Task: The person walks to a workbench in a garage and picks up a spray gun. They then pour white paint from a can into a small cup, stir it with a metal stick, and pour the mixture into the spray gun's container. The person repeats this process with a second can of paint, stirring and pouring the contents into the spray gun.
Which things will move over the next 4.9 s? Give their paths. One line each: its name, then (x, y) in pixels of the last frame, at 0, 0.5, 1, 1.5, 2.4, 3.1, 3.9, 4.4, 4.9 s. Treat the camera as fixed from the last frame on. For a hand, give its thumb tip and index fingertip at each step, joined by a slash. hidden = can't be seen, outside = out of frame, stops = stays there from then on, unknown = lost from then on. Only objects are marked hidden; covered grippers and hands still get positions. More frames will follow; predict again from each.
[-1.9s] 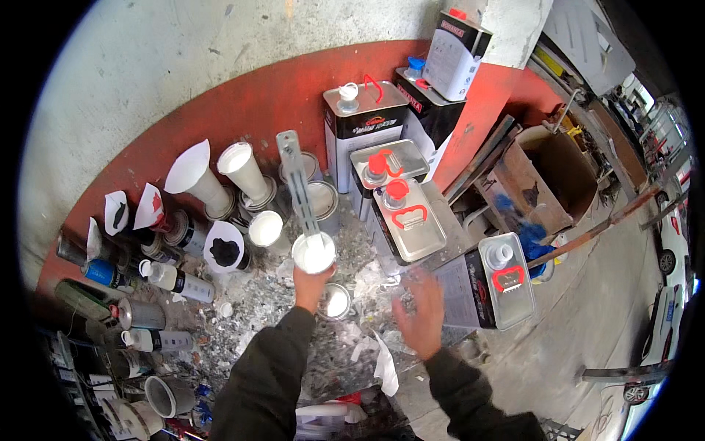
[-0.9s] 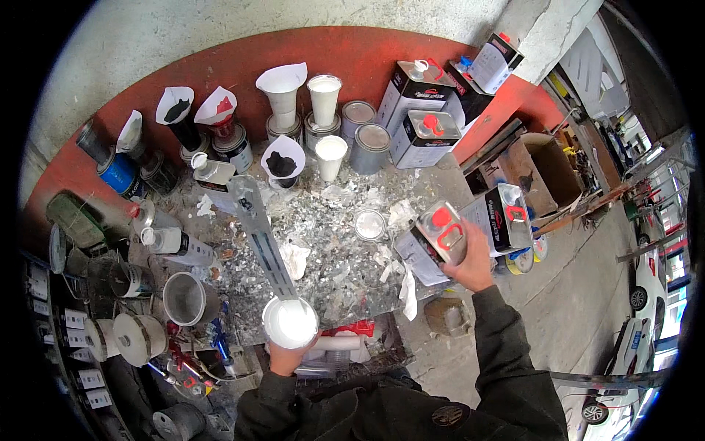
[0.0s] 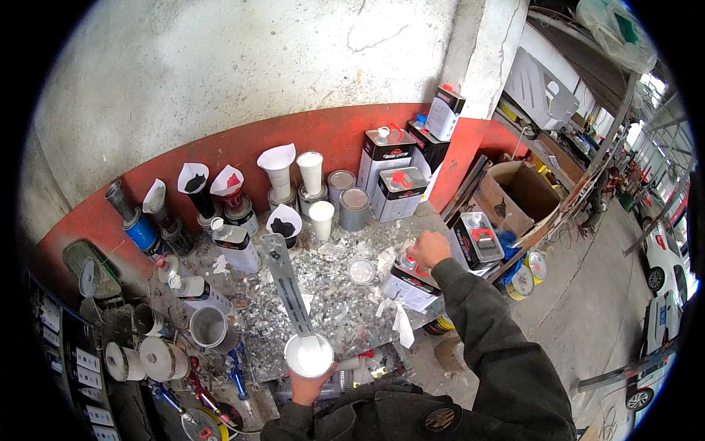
clear plastic cup of white paint: (308, 356) (311, 353) (315, 348) (327, 346) (318, 335) (305, 340) (299, 343) (311, 337) (327, 312)
slotted metal stirring stick: (290, 289) (290, 285) (294, 279) (313, 273) (288, 274) (265, 285) (252, 297) (265, 292) (295, 254)
rectangular Aosen can with red handle: (411, 282) (411, 282) (411, 282) (411, 282) (411, 282) (411, 282) (411, 282) (408, 265) (388, 260)
red screw cap: (412, 252) (412, 251) (412, 250) (412, 249) (419, 251) (488, 225) (483, 223) stops
left hand: (337, 367)/(313, 347) (338, 365)/(316, 345) (342, 360)/(320, 340) (348, 356)/(317, 333) (339, 348)/(306, 329) (328, 352)/(308, 338) (322, 353)/(303, 339) (333, 349)/(311, 333) (339, 330)/(310, 308)
right hand: (409, 251)/(421, 249) (414, 253)/(413, 245) (416, 259)/(405, 251) (413, 252)/(424, 248) (422, 253)/(426, 246) (487, 225)/(491, 221) (432, 318)/(450, 284) (420, 292)/(436, 252) (423, 291)/(401, 246)

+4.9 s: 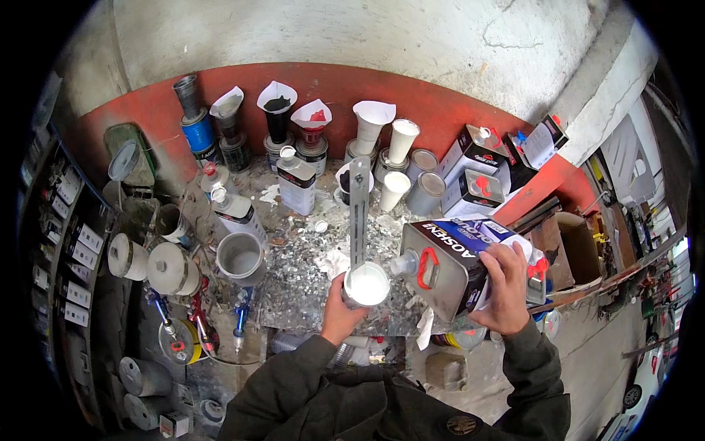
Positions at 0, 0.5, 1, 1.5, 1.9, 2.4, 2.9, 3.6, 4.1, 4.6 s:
clear plastic cup of white paint: (366, 286) (371, 282) (371, 281) (372, 281) (373, 283) (365, 274) (376, 278) (378, 278) (375, 283) (346, 303)
slotted metal stirring stick: (359, 215) (365, 205) (363, 204) (363, 206) (366, 209) (352, 202) (372, 204) (375, 204) (372, 212) (316, 234)
rectangular Aosen can with red handle: (460, 262) (462, 256) (456, 260) (458, 260) (449, 273) (472, 261) (460, 248) (450, 245) (457, 239) (468, 217)
left hand: (370, 307)/(350, 274) (375, 303)/(354, 270) (376, 303)/(354, 270) (377, 303)/(355, 268) (377, 305)/(357, 271) (374, 298)/(356, 265) (382, 303)/(364, 264) (384, 302)/(367, 265) (381, 305)/(363, 269) (364, 322)/(341, 290)
right hand: (474, 306)/(482, 256) (480, 298)/(464, 266) (486, 291)/(466, 270) (490, 294)/(471, 266) (481, 314)/(502, 251) (483, 307)/(503, 249) (487, 302)/(478, 255) (486, 300)/(472, 264) (476, 294)/(502, 242) (453, 249)/(486, 246)

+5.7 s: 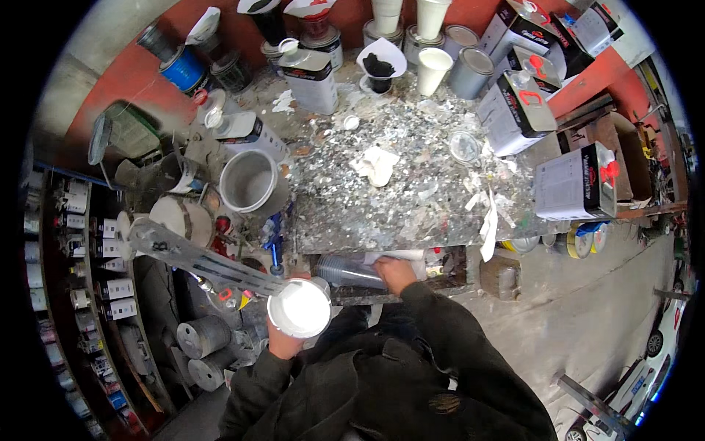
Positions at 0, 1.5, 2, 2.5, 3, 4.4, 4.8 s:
clear plastic cup of white paint: (298, 309) (324, 309) (337, 281) (393, 246) (420, 194) (454, 173) (454, 178)
slotted metal stirring stick: (207, 262) (256, 271) (289, 212) (462, 176) (505, 147) (537, 105) (548, 117)
white paper cone strainer: (399, 260) (244, 140) (238, 174) stops
left hand: (322, 310)/(308, 282) (345, 318)/(318, 290) (354, 300)/(324, 260) (401, 280)/(390, 220) (444, 227)/(415, 172) (458, 208)/(434, 161) (463, 208)/(433, 162)
right hand: (377, 272)/(377, 269) (295, 183)/(282, 173) (301, 269)/(280, 222) (399, 258)/(406, 234) (474, 202)/(497, 202) (505, 138)/(510, 136) (510, 152)/(510, 151)

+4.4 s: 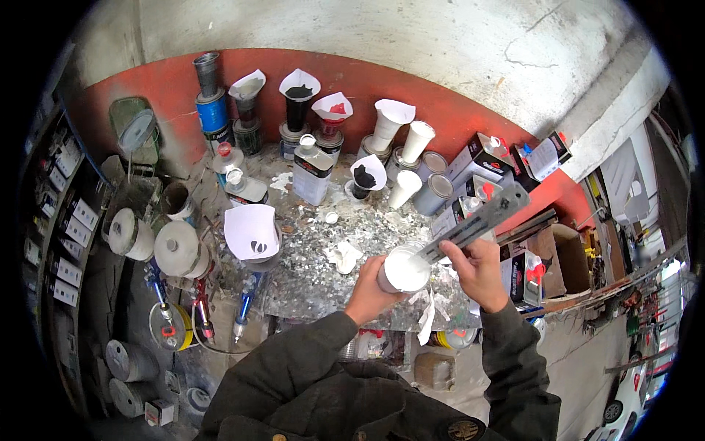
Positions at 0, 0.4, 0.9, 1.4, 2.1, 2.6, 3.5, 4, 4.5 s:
clear plastic cup of white paint: (404, 270) (404, 274) (394, 274) (394, 277) (388, 277) (382, 274) (389, 286) (393, 280) (404, 287)
slotted metal stirring stick: (468, 227) (472, 235) (464, 242) (474, 225) (480, 224) (452, 241) (449, 237) (487, 243) (452, 225)
left hand: (403, 296)/(390, 260) (408, 296)/(390, 260) (408, 299)/(389, 260) (400, 302)/(384, 265) (400, 302)/(381, 262) (394, 299)/(376, 261) (395, 313)/(387, 268) (403, 306)/(388, 264) (415, 311)/(404, 266)
right hand: (443, 247)/(447, 246) (444, 256)/(444, 256) (436, 266)/(438, 263) (443, 251)/(450, 246) (440, 252)/(447, 248) (422, 266)/(426, 262) (426, 269)/(442, 270) (459, 254)/(464, 236) (427, 249)/(430, 230)

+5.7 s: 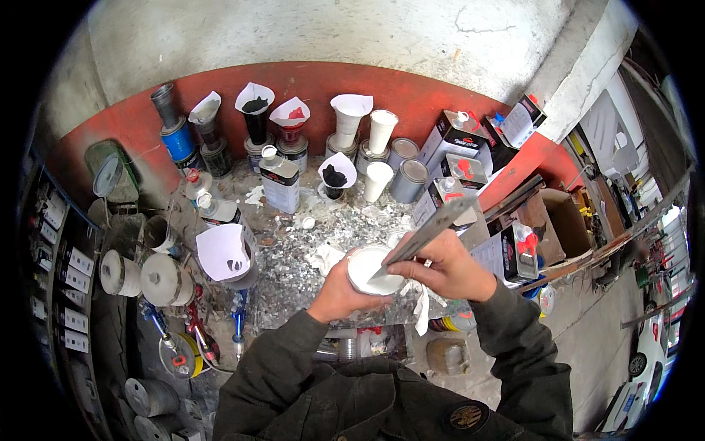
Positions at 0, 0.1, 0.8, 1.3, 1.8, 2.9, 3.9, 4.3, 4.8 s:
clear plastic cup of white paint: (376, 271) (372, 267) (370, 269) (366, 269) (366, 266) (371, 280) (360, 287) (351, 288) (346, 288)
slotted metal stirring stick: (423, 237) (416, 257) (466, 238) (468, 231) (408, 257) (463, 222) (404, 244) (392, 254) (374, 282)
left hand: (389, 302)/(381, 253) (387, 297)/(379, 253) (383, 293)/(372, 255) (378, 296)/(368, 253) (380, 292)/(370, 252) (378, 310)/(373, 259) (373, 311)/(359, 269) (364, 306)/(348, 270) (361, 305)/(342, 273)
right hand: (395, 274)/(390, 265) (392, 283)/(386, 273) (429, 260)/(415, 270) (414, 258)/(413, 247) (388, 280)/(382, 272) (437, 244)/(432, 241) (383, 270)/(407, 277) (371, 271)/(386, 281) (359, 291)/(357, 281)

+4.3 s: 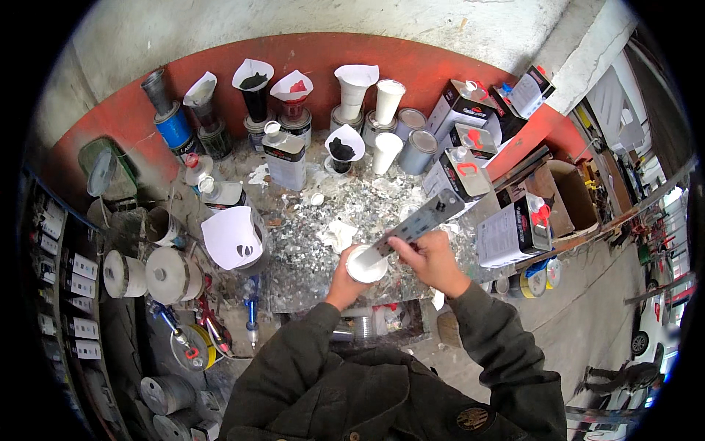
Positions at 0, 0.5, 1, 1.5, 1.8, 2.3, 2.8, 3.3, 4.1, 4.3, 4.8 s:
clear plastic cup of white paint: (367, 265) (360, 265) (367, 262) (376, 261) (377, 256) (390, 264) (391, 265) (382, 253) (389, 258) (391, 267) (384, 257)
slotted metal stirring stick: (412, 227) (393, 258) (398, 247) (417, 230) (425, 236) (438, 226) (453, 225) (445, 237) (443, 230) (451, 224) (444, 241)
left hand: (381, 283)/(362, 246) (377, 281)/(356, 249) (376, 279)/(364, 250) (386, 282)/(371, 249) (388, 275)/(369, 248) (398, 284)/(384, 247) (393, 290)/(387, 247) (394, 278)/(377, 237) (399, 284)/(385, 242) (396, 293)/(388, 248) (396, 282)/(380, 240)
right hand: (391, 246)/(406, 256) (378, 268)/(376, 257) (380, 263)/(382, 257) (401, 251)/(394, 235) (404, 250)/(401, 235) (415, 242)/(414, 228) (426, 248)/(415, 234) (417, 253)/(423, 250) (416, 252)/(408, 238) (424, 250)/(414, 230) (416, 258)/(410, 241)

